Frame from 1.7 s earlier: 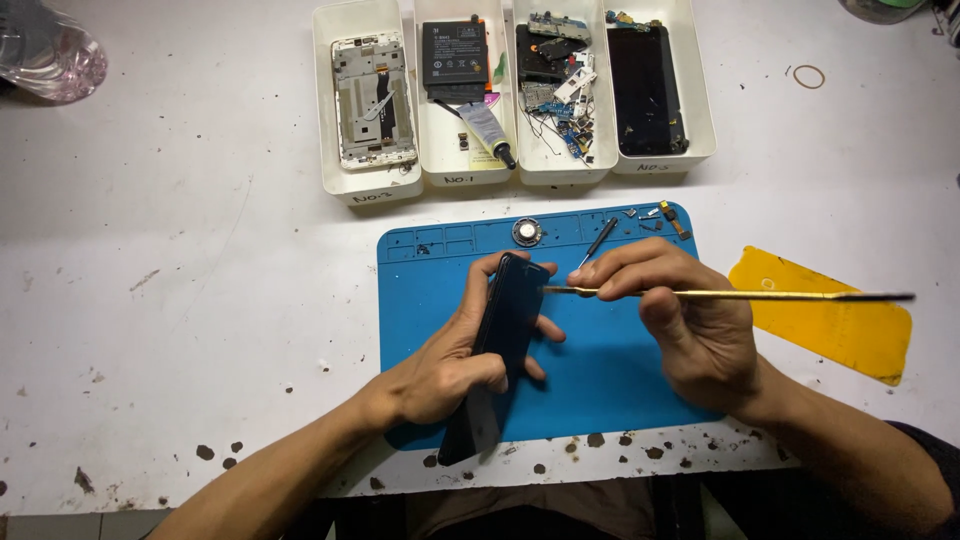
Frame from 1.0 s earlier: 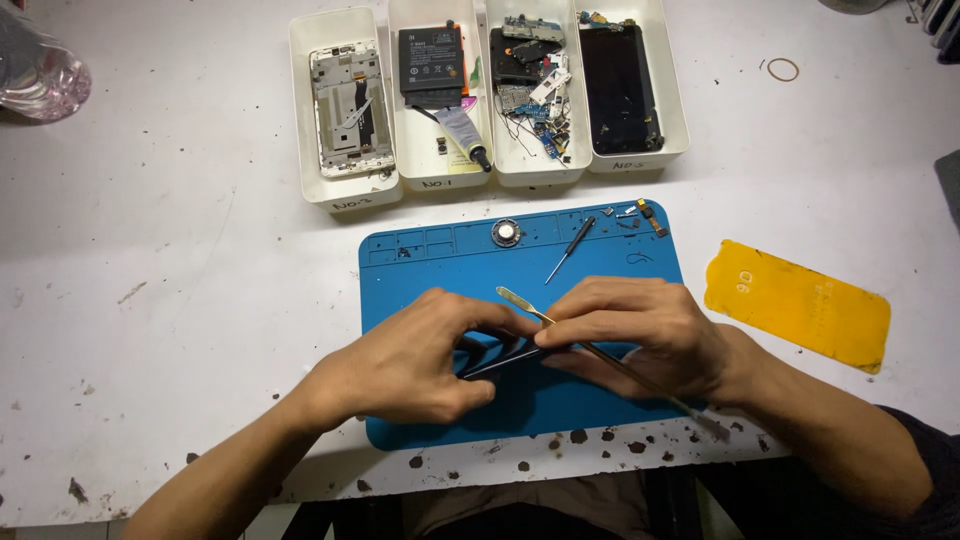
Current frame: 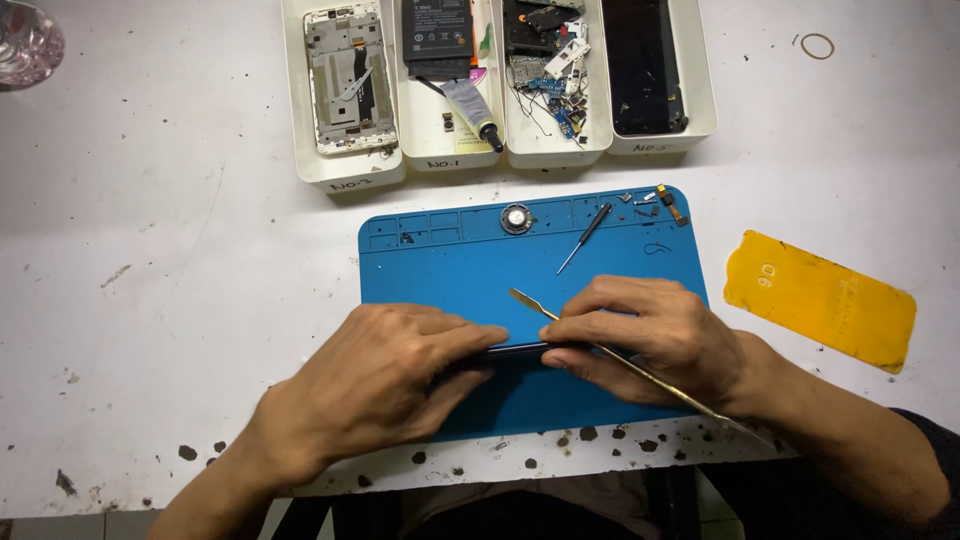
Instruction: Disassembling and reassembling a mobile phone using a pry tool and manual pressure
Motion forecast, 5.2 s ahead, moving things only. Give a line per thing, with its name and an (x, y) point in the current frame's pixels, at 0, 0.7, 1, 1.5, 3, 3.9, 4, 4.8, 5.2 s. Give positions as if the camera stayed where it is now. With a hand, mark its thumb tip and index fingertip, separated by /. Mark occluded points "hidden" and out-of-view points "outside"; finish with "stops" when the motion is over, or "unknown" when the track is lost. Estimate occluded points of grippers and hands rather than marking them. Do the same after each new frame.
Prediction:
black smartphone: (518, 348) (489, 309) (491, 309) (501, 316) (510, 330) stops
double-ended metal pry tool: (642, 370) (658, 355) (620, 349) stops
left hand: (484, 374)/(506, 337) (457, 310)/(474, 307) (454, 312)/(476, 307) (459, 327)/(485, 313) (468, 310)/(475, 284) (477, 327)/(484, 296) (474, 326)/(485, 295) (450, 332)/(500, 295) (396, 317)/(442, 307)
right hand: (548, 361)/(545, 338) (641, 318)/(627, 312) (630, 323)/(626, 317) (539, 344)/(527, 317) (537, 306)/(528, 278) (539, 318)/(531, 294) (540, 325)/(531, 293) (535, 335)/(518, 294) (545, 339)/(529, 294)

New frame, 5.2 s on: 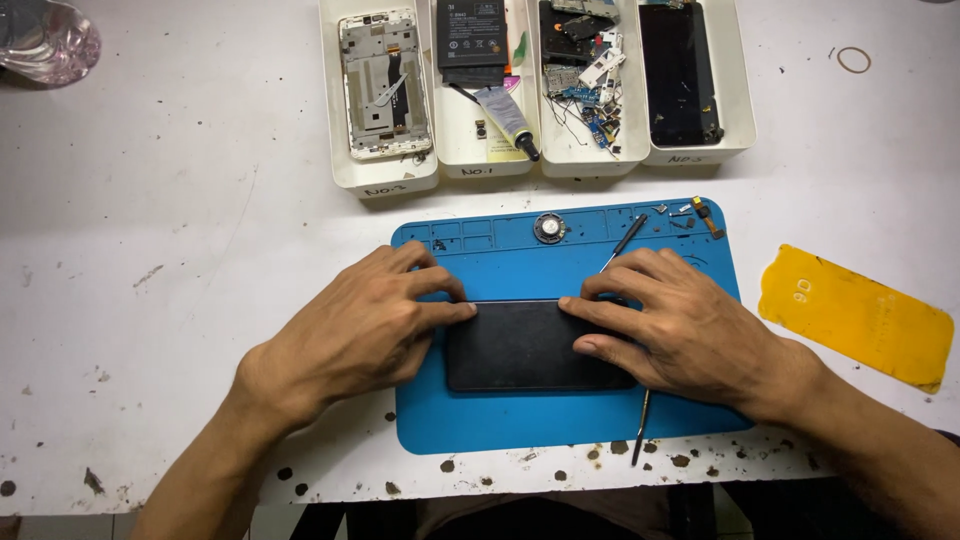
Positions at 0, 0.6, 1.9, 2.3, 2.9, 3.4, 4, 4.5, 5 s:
left hand: (427, 324)/(473, 315) (413, 321)/(457, 315) (480, 355)/(470, 314) (512, 392)/(523, 323) stops
right hand: (577, 350)/(562, 304) (580, 349)/(561, 303) (652, 319)/(616, 304) (650, 323)/(619, 306) (648, 325)/(625, 314) (648, 332)/(626, 322) (644, 331)/(625, 315) (641, 316)/(615, 302) (630, 316)/(606, 300)

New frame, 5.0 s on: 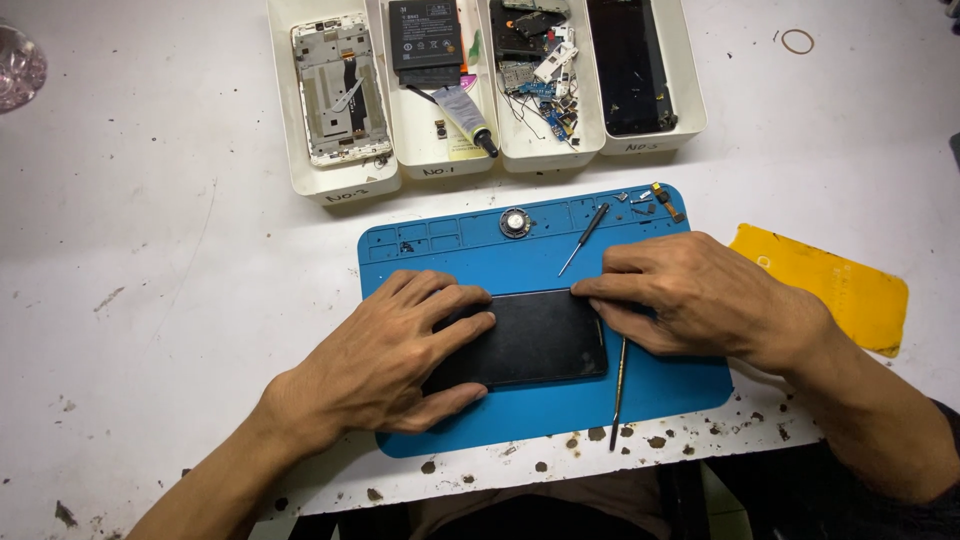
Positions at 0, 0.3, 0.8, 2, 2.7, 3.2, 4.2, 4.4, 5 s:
left hand: (484, 392)/(493, 321) (484, 392)/(493, 321) (483, 392)/(491, 321) (480, 337)/(501, 305) (446, 338)/(480, 304) (397, 350)/(429, 306) (439, 397)/(427, 355) (437, 397)/(430, 367) (449, 396)/(432, 351)
right hand: (597, 305)/(573, 291) (584, 313)/(569, 296) (570, 321)/(568, 298) (562, 305)/(543, 290) (571, 315)/(543, 295) (590, 321)/(566, 296) (598, 388)/(593, 322) (595, 386)/(597, 347) (594, 409)/(585, 383)

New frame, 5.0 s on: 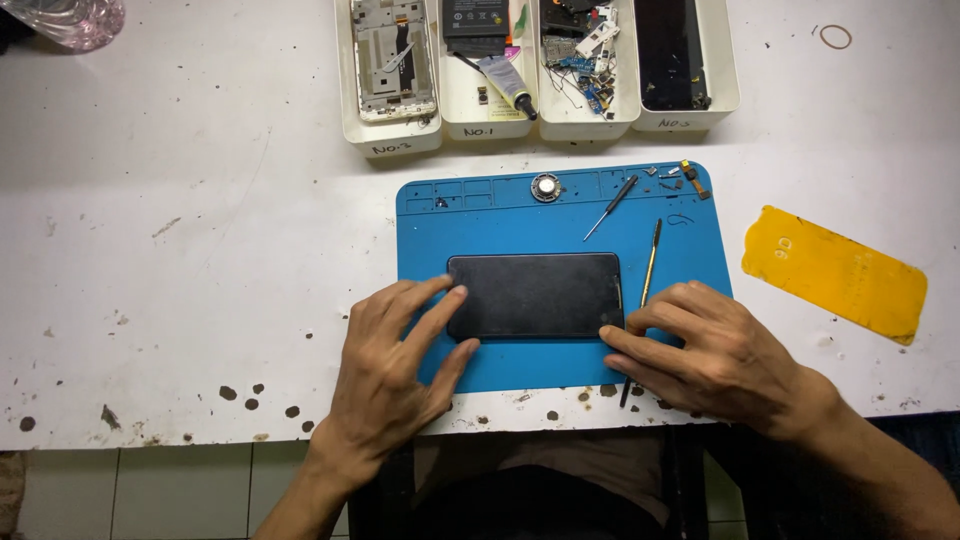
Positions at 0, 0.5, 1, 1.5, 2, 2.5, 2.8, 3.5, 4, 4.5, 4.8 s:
left hand: (472, 339)/(461, 294) (473, 341)/(468, 303) (474, 342)/(467, 303) (466, 349)/(439, 263) (458, 346)/(431, 260) (461, 345)/(421, 302) (464, 343)/(462, 312) stops
right hand: (609, 362)/(603, 335) (592, 394)/(564, 337) (552, 398)/(521, 336) (522, 403)/(490, 335) (487, 404)/(467, 334) (471, 398)/(446, 299) (469, 373)/(448, 268) (555, 349)/(532, 258) (624, 351)/(606, 256) (620, 349)/(614, 273) (614, 344)/(613, 299)

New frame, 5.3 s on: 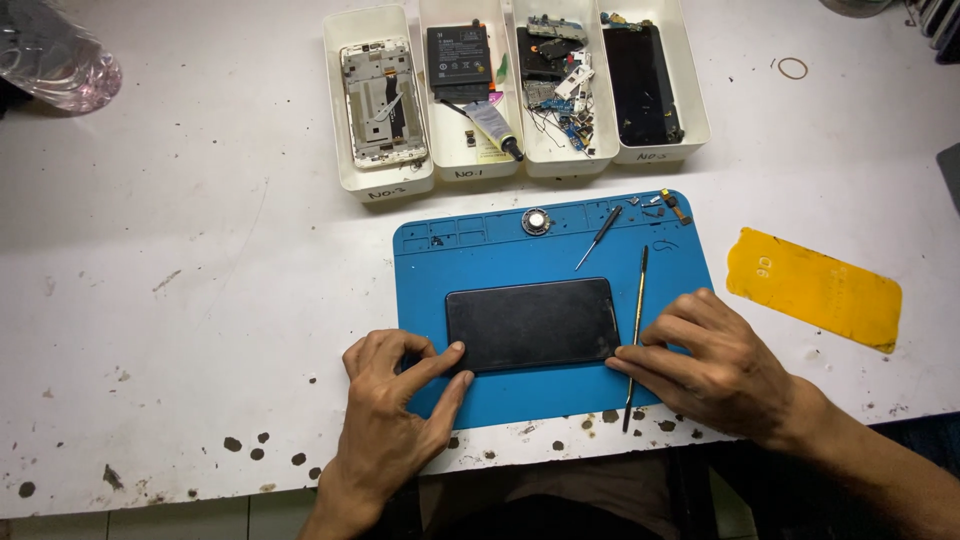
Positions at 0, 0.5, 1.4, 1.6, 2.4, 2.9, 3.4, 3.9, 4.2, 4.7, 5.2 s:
black smartphone: (533, 324) (533, 324) (522, 326) (522, 325) (525, 328) (520, 330) (530, 327) (534, 335) (543, 303) (536, 316) (539, 319)
left hand: (466, 380)/(462, 350) (467, 381)/(463, 351) (460, 382)/(432, 323) (459, 382)/(425, 318) (453, 379)/(422, 331) (453, 380)/(457, 350) (455, 379)/(456, 346) (478, 355)/(458, 315) (474, 324)/(475, 302) (490, 342)/(519, 309) (495, 347)/(521, 313)
right hand: (611, 366)/(622, 353) (611, 403)/(596, 358) (527, 435)/(495, 369) (507, 439)/(471, 369) (474, 419)/(430, 335) (503, 379)/(475, 295) (604, 372)/(584, 285) (588, 352)/(605, 306) (580, 302)/(552, 289) (593, 333)/(555, 304) (597, 330)/(565, 305)

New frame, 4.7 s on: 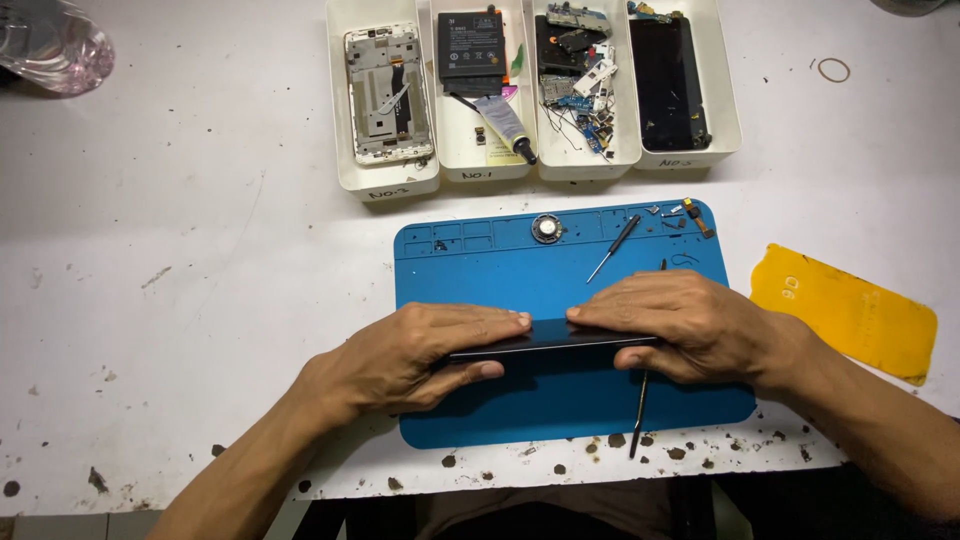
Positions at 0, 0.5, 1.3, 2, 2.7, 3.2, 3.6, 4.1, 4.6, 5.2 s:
black smartphone: (547, 336) (550, 340) (546, 338) (523, 355) (537, 394) (538, 403) (538, 405) (540, 391) stops
left hand: (497, 364)/(529, 329) (502, 368)/(531, 332) (477, 357)/(501, 331) (545, 284)/(569, 233) (581, 339)/(610, 295) (592, 343)/(620, 310) (595, 346)/(626, 314) (588, 342)/(609, 288) (583, 329)/(595, 281) (584, 330)/(596, 282)
right hand: (608, 357)/(568, 322) (612, 354)/(579, 324) (611, 359)/(587, 327) (594, 333)/(596, 250) (590, 350)/(623, 326) (589, 342)/(629, 346) (595, 338)/(613, 342) (591, 344)/(624, 326) (593, 321)/(603, 340) (602, 308)/(603, 336)

